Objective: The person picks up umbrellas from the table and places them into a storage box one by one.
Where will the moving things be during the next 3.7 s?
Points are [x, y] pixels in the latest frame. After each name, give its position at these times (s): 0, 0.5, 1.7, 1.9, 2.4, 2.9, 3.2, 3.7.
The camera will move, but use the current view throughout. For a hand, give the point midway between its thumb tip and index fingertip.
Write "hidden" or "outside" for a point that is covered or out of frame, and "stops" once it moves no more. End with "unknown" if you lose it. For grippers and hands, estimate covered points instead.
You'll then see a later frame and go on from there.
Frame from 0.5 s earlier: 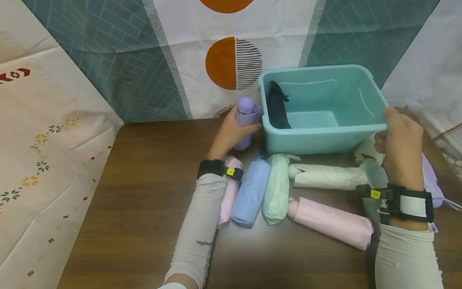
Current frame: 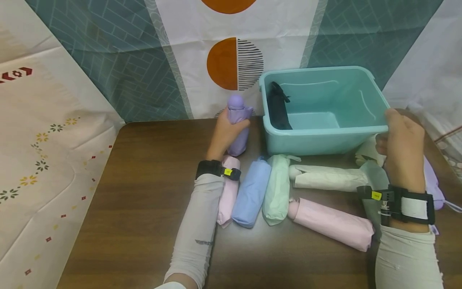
purple folded umbrella: [238, 126] [235, 124] [245, 100] [251, 92] [261, 83] [267, 77] [267, 72] hidden
left hand: [242, 113] [241, 114] [253, 85] [260, 76] [271, 66] [276, 60] [276, 52] unknown

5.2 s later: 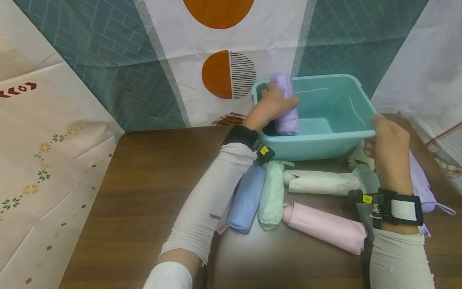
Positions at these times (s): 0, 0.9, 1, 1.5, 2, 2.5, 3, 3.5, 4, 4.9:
purple folded umbrella: [285, 104] [285, 113] [286, 117] [288, 125] stops
left hand: [282, 93] [282, 104] [282, 106] [287, 111] [264, 88] [235, 104] [226, 123] [224, 132] [223, 145] [214, 161]

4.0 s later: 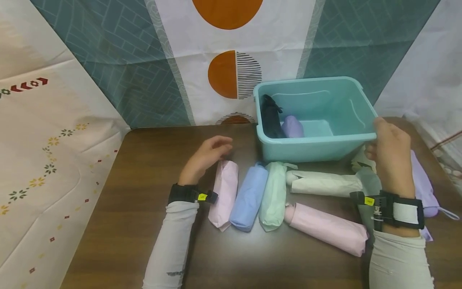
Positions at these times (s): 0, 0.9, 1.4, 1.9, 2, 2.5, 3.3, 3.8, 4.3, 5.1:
short pink folded umbrella: [224, 195] [224, 195] [224, 195] [224, 194] [224, 194] [223, 194] [220, 188] [220, 164] [222, 149] [218, 149]
left hand: [227, 144] [218, 159] [220, 161] [223, 167] [224, 167] [224, 169] [221, 161] [218, 139] [218, 134] [217, 132]

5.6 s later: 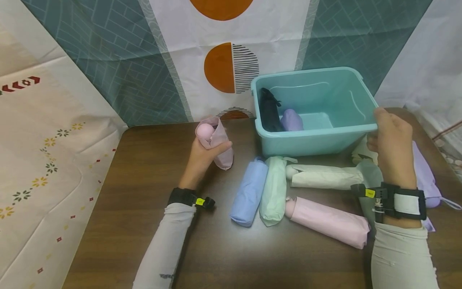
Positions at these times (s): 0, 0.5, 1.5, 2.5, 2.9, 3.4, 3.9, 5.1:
short pink folded umbrella: [216, 144] [217, 144] [221, 147] [223, 146] [226, 130] [240, 96] [267, 88] [296, 97]
left hand: [221, 134] [222, 136] [225, 139] [228, 134] [231, 116] [245, 81] [273, 74] [299, 85]

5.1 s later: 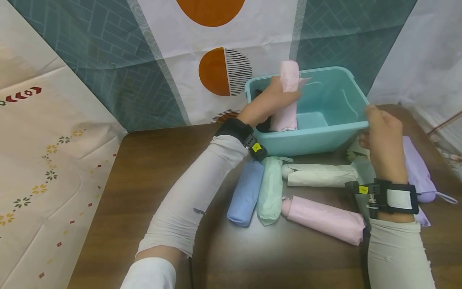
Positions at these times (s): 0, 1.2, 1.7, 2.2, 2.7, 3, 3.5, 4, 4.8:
short pink folded umbrella: [287, 98] [285, 108] [286, 116] stops
left hand: [289, 86] [282, 100] [288, 101] [269, 90] [241, 107] [242, 136] [252, 157] [255, 165] [246, 160]

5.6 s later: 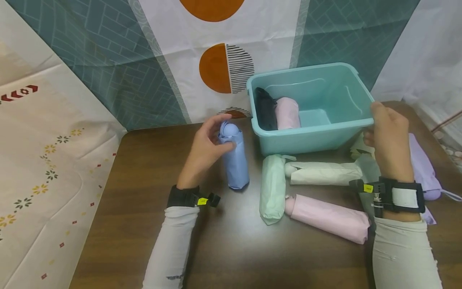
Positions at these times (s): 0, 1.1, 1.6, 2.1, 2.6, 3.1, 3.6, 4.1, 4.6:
left hand: [229, 130] [233, 131] [233, 137] [237, 144] [238, 146] [238, 144] [238, 143] [236, 142] [237, 137]

